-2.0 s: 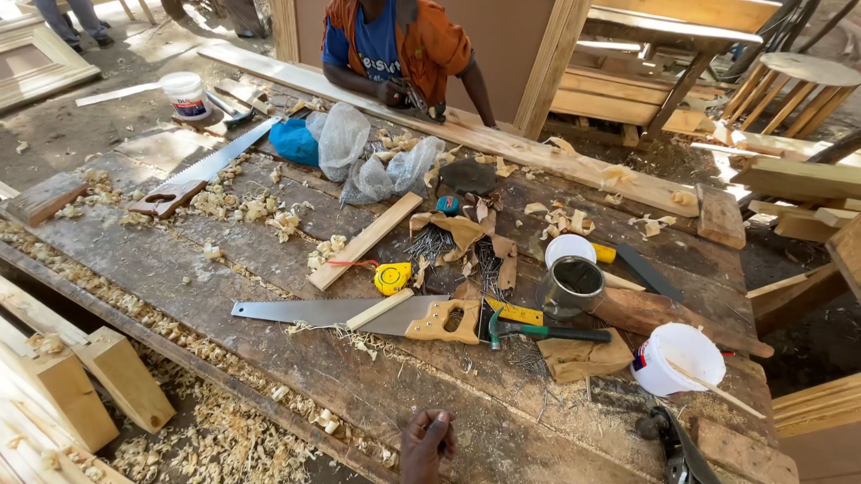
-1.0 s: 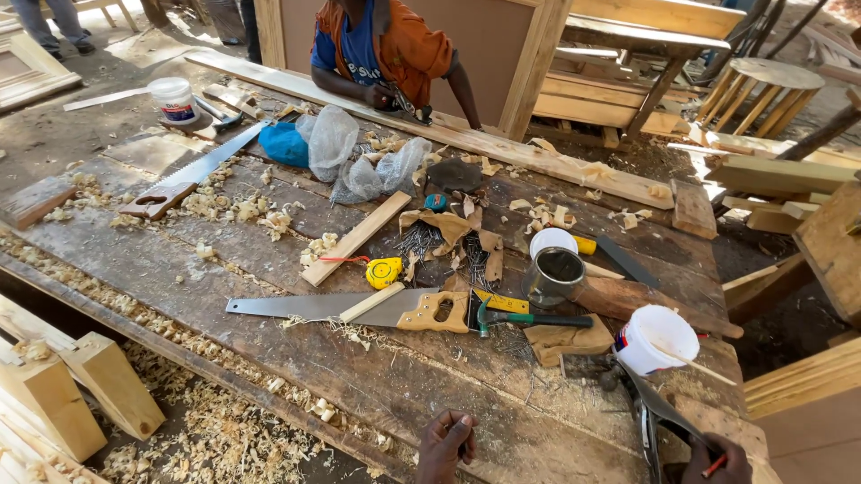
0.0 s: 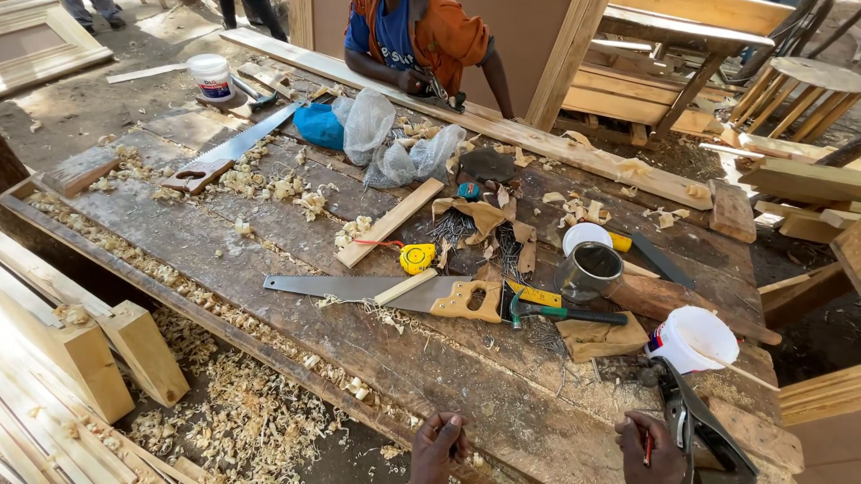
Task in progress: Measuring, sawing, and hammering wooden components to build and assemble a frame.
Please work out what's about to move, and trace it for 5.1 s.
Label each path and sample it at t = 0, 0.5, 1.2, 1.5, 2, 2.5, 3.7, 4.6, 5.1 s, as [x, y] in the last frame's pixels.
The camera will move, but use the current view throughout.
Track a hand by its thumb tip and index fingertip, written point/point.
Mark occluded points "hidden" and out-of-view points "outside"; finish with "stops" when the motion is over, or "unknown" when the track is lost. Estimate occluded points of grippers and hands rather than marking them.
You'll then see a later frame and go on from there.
red pencil: [647, 448] [626, 460] [592, 481] outside outside outside outside outside outside
left hand: [455, 416]/[462, 424] [436, 423]/[441, 433] [376, 458]/[387, 465] outside outside outside outside outside outside
right hand: [630, 424]/[630, 415] [611, 426]/[608, 425] [570, 441]/[562, 442] [593, 472]/[580, 470] outside outside outside outside outside

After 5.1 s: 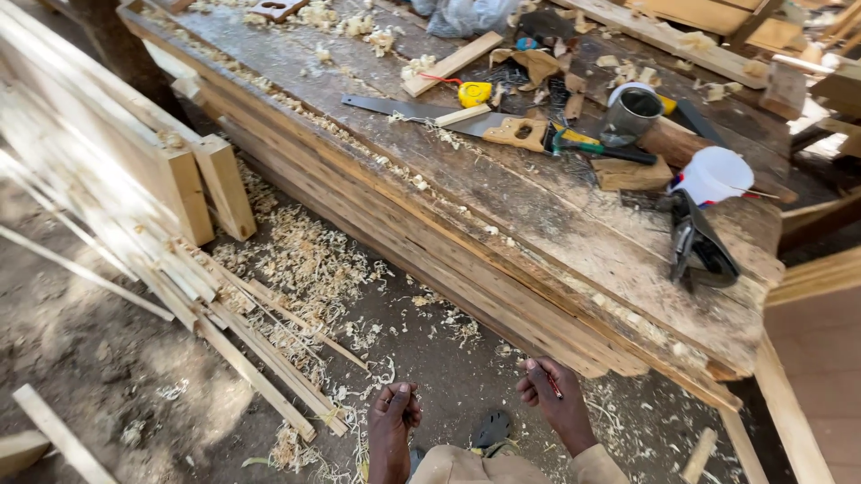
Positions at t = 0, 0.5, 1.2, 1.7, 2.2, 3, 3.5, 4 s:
red pencil: [554, 386] [591, 316] [624, 286] [565, 233] [557, 223] [574, 225] [582, 222] [582, 224]
left hand: [402, 385]/[414, 390] [447, 332]/[457, 336] [503, 240]/[509, 238] [469, 192]/[477, 186] [453, 192]/[461, 186] [466, 194]/[474, 188] [478, 197]/[486, 193] [477, 197]/[485, 192]
right hand: [531, 362]/[519, 369] [570, 297]/[557, 303] [611, 263]/[602, 268] [553, 213]/[548, 220] [543, 206]/[538, 213] [562, 207]/[556, 214] [569, 204]/[563, 208] [569, 204]/[564, 210]

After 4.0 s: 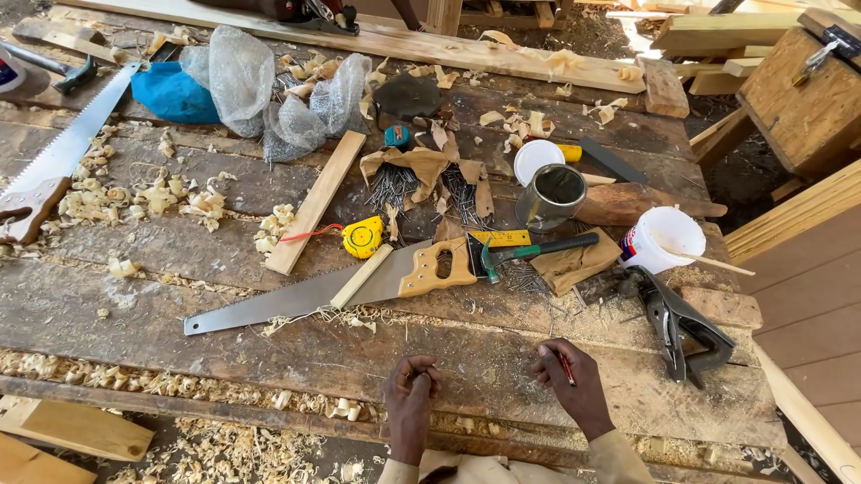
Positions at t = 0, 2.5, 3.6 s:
red pencil: [566, 368] [562, 373] [557, 332]
left hand: [425, 374]/[433, 365] [392, 366]/[399, 354] [420, 390]/[430, 382]
right hand: [542, 350]/[535, 350] [534, 355]/[528, 362] [557, 362]/[564, 345]

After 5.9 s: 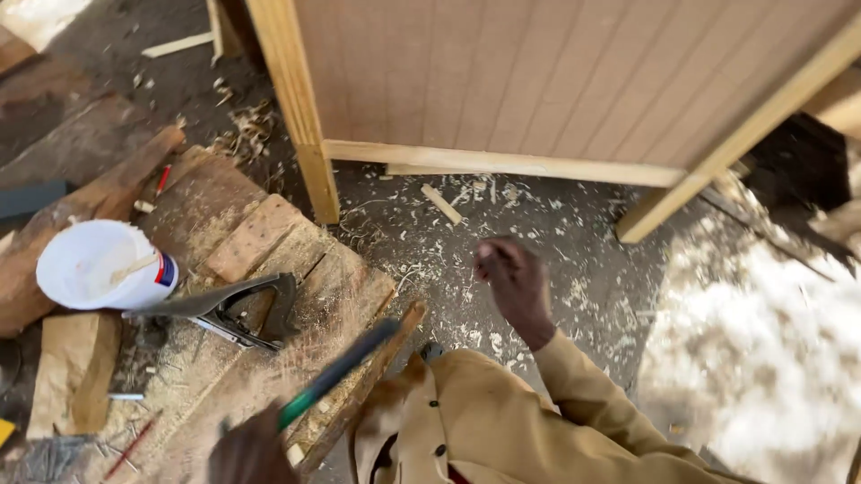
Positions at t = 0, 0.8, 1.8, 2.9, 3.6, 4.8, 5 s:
green-handled claw hammer: [312, 393] [481, 133] outside outside outside outside outside
left hand: [295, 415]/[305, 394] [433, 126]/[437, 117] outside outside outside outside outside
right hand: [477, 253]/[470, 258] [488, 160]/[498, 161] outside outside outside outside outside

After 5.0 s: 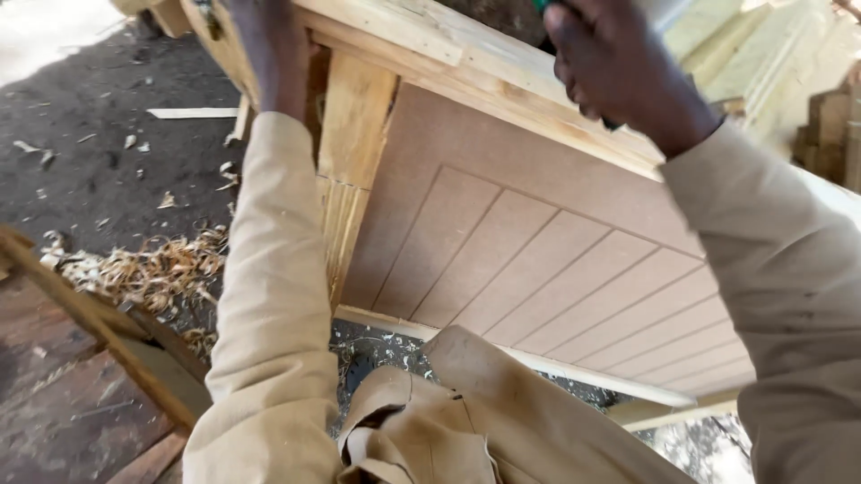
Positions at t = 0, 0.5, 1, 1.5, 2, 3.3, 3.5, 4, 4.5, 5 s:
green-handled claw hammer: [545, 7] [581, 55] hidden hidden hidden outside [475, 21] [480, 33] [485, 1] outside
left hand: outside [293, 105]/[310, 104] [370, 192]/[312, 166] [401, 139]/[320, 104] [409, 137]/[324, 102] [398, 140]/[313, 106] [397, 137]/[311, 104] [400, 138]/[315, 103] [413, 134]/[325, 95] [400, 138]/[314, 107]
right hand: [546, 9]/[564, 44] outside/[537, 18] outside [562, 27]/[563, 42] outside/[614, 1] [524, 36]/[534, 93] [504, 48]/[529, 101] [516, 40]/[535, 93] outside/[541, 30] [514, 23]/[547, 88]

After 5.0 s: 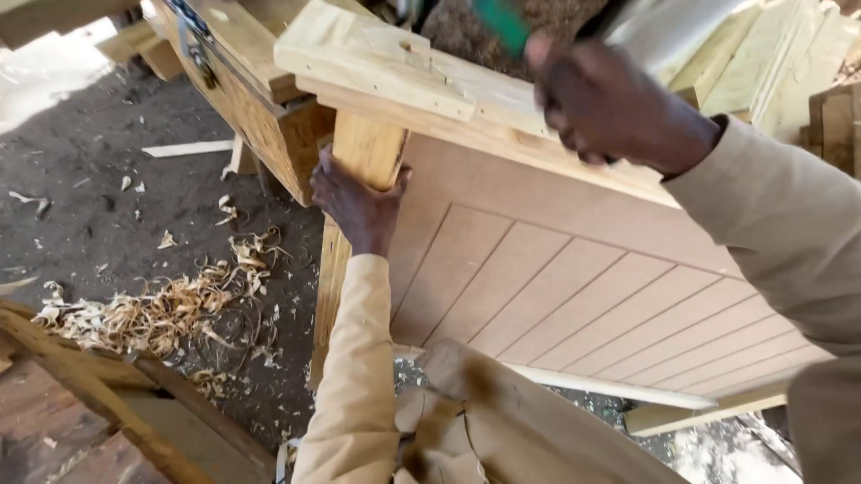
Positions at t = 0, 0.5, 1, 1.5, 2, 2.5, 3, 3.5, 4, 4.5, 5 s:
green-handled claw hammer: [503, 23] [491, 71] [489, 56] [488, 43] [554, 71] [622, 101] [505, 24] [590, 195] [610, 422] outside outside
left hand: [413, 174]/[329, 151] [417, 173]/[330, 147] [409, 170]/[322, 148] [403, 166]/[319, 142] [409, 156]/[320, 134] [416, 148]/[323, 122] [405, 152]/[312, 123] [450, 378]/[423, 359] outside outside outside
right hand: [530, 74]/[565, 131] [525, 71]/[551, 113] [549, 46]/[564, 95] [522, 70]/[549, 116] [532, 34]/[545, 71] [567, 29]/[575, 70] [531, 39]/[549, 77] [581, 258]/[568, 270] [596, 453]/[584, 439] outside outside

